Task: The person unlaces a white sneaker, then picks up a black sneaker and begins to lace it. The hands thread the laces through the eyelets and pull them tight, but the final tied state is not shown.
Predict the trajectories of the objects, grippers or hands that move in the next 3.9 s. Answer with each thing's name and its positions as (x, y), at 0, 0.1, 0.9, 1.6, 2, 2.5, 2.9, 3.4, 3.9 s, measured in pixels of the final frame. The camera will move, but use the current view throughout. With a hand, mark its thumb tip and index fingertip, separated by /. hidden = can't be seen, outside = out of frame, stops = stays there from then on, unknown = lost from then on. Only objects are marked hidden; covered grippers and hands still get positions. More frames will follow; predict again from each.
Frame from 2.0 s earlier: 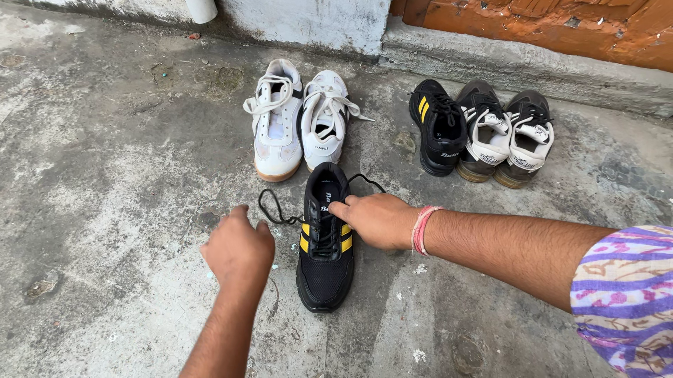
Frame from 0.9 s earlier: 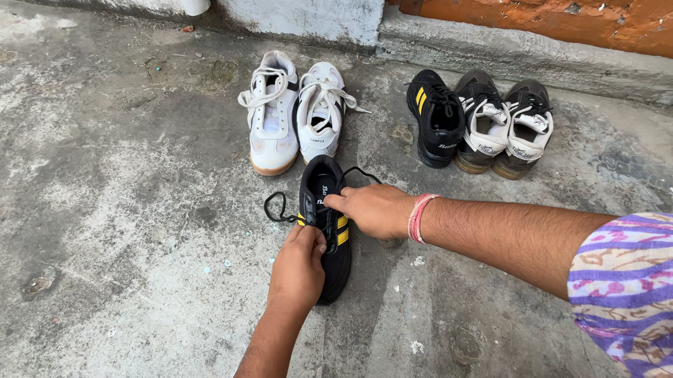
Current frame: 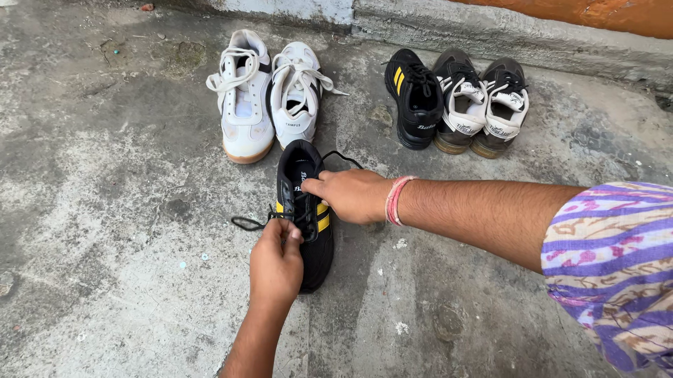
black shoelace: (286, 217) (298, 218) (299, 218) (299, 220) (300, 227) (301, 221) (306, 231) (305, 228) (305, 224)
left hand: (298, 229)/(294, 232) (312, 224)/(298, 226) (306, 232)/(303, 231) (325, 233)/(300, 243) (339, 264)/(333, 262) (329, 233)/(319, 240) (347, 258)/(337, 268) (339, 250)/(331, 269) (330, 233)/(325, 255)

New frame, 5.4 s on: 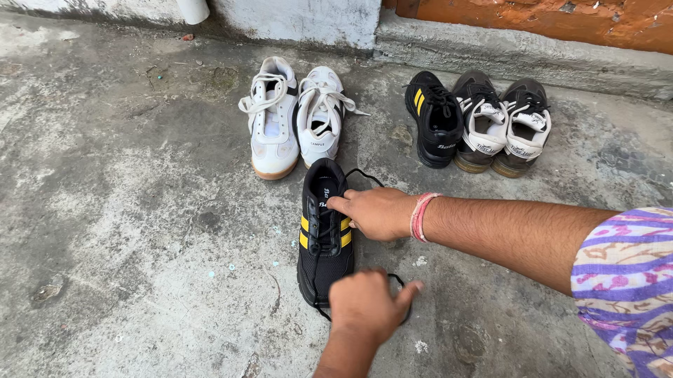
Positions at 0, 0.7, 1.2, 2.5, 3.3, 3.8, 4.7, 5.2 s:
black sneaker with yellow stripes: (325, 233) (326, 230) (325, 233) (329, 229) (325, 231) (329, 218) (327, 226) (324, 230)
black shoelace: (319, 270) (322, 246) (320, 247) (329, 242) (330, 255) (334, 233) (324, 243) (315, 248)
left hand: (411, 291)/(373, 307) (318, 259)/(314, 256) (311, 251)/(311, 250) (315, 251)/(305, 254) (318, 252)/(301, 258) (317, 250)/(314, 240) (312, 242)/(304, 246) (299, 252)/(295, 244)
right hand: (352, 224)/(330, 204) (351, 227)/(330, 203) (353, 224)/(329, 206) (346, 263)/(331, 198) (338, 275)/(327, 189) (329, 297)/(343, 203) (322, 311)/(354, 213) (318, 317)/(350, 215)

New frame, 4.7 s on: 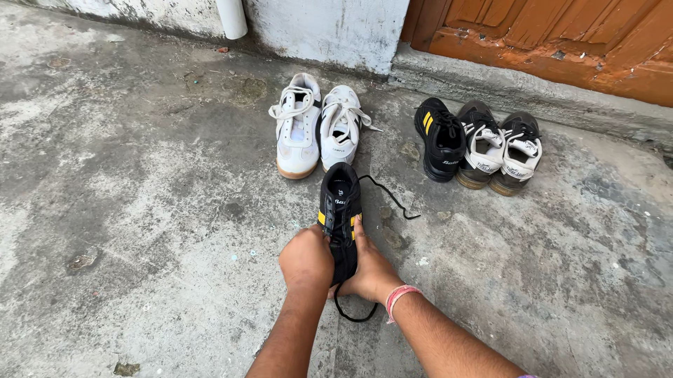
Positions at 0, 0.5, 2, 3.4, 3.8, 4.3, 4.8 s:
black shoelace: (335, 238) (329, 241) (325, 244) (316, 248) (331, 242) (315, 246) (311, 248)
left hand: (325, 236)/(318, 240) (315, 243)/(312, 236) (320, 245)/(312, 242) (296, 257)/(299, 258) (322, 243)/(317, 244) (315, 256)/(302, 247) (294, 258)/(290, 262)

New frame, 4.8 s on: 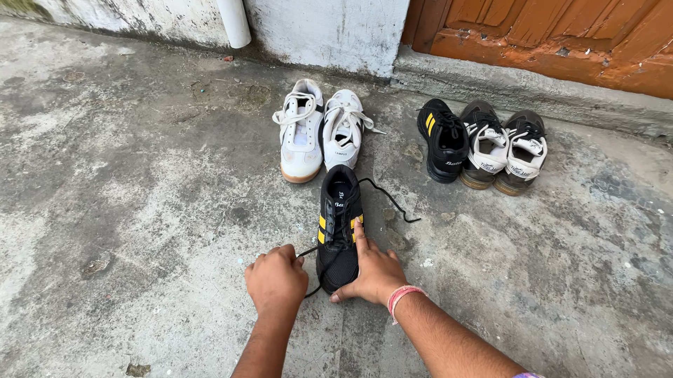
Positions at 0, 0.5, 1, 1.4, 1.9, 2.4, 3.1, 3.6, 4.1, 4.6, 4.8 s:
black sneaker with yellow stripes: (340, 229) (340, 228) (334, 224) (331, 215) (332, 218) (331, 214) (332, 217) (330, 215) (331, 218) (332, 218) (322, 203)
black shoelace: (317, 249) (331, 247) (315, 242) (313, 240) (298, 265) (332, 227) (324, 237) (335, 227) (322, 289) (315, 226) (414, 192)
left hand: (300, 260)/(296, 263) (319, 242)/(314, 249) (283, 244)/(279, 254) (288, 244)/(294, 245) (277, 225)/(284, 229) (323, 232)/(325, 224) (322, 233)/(321, 231) (339, 247)/(330, 221) (326, 283)/(314, 284) (300, 218)/(311, 222) (380, 167)/(396, 169)
right hand: (332, 305)/(361, 218) (333, 306)/(362, 218) (332, 298)/(364, 216) (322, 276)/(363, 222) (320, 281)/(364, 226) (322, 272)/(362, 225) (320, 273)/(361, 227) (332, 266)/(359, 228) (320, 273)/(361, 224) (323, 274)/(363, 226) (322, 262)/(347, 237)

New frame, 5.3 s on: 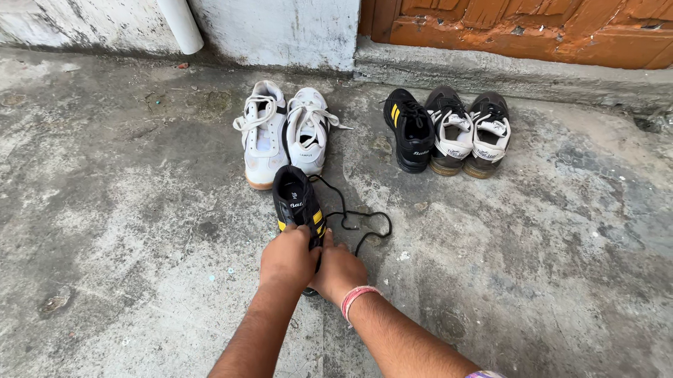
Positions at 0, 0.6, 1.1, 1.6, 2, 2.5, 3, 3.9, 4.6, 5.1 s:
black shoelace: (334, 215) (309, 242) (315, 235) (303, 241) (305, 239) (309, 240) (297, 248) (296, 246) (313, 236) (296, 240)
left hand: (315, 255)/(305, 241) (298, 251)/(297, 249) (304, 246)/(302, 247) (296, 254)/(290, 247) (292, 253)/(294, 251) (305, 248)/(304, 246) (271, 268)/(273, 268) (268, 282)/(266, 266) (298, 261)/(296, 243) (271, 272)/(270, 254)
right hand: (305, 273)/(333, 228) (293, 287)/(336, 230) (308, 278)/(334, 238) (299, 281)/(336, 227) (302, 282)/(336, 228) (306, 281)/(336, 229) (296, 287)/(336, 229) (294, 288)/(335, 227) (315, 274)/(334, 228) (295, 285)/(329, 242)

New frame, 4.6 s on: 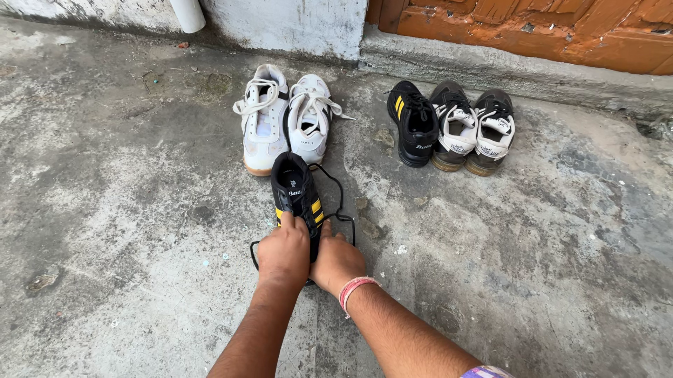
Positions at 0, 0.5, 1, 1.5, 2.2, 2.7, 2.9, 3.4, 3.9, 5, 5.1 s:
black shoelace: (311, 226) (293, 229) (307, 225) (291, 238) (308, 226) (291, 234) (298, 224) (282, 242) (289, 233) (280, 235) (282, 237)
left hand: (295, 250)/(293, 233) (267, 261)/(267, 242) (293, 253)/(294, 234) (280, 262)/(273, 261) (294, 250)/(293, 236) (291, 253)/(277, 247) (294, 249)/(296, 237) (261, 267)/(262, 256) (284, 257)/(274, 244) (263, 243)/(260, 245) (263, 248)/(260, 246)
right hand: (312, 264)/(332, 219) (291, 274)/(327, 233) (304, 267)/(325, 235) (289, 275)/(333, 221) (310, 265)/(331, 223) (293, 274)/(332, 224) (299, 273)/(332, 225) (289, 277)/(333, 218) stops

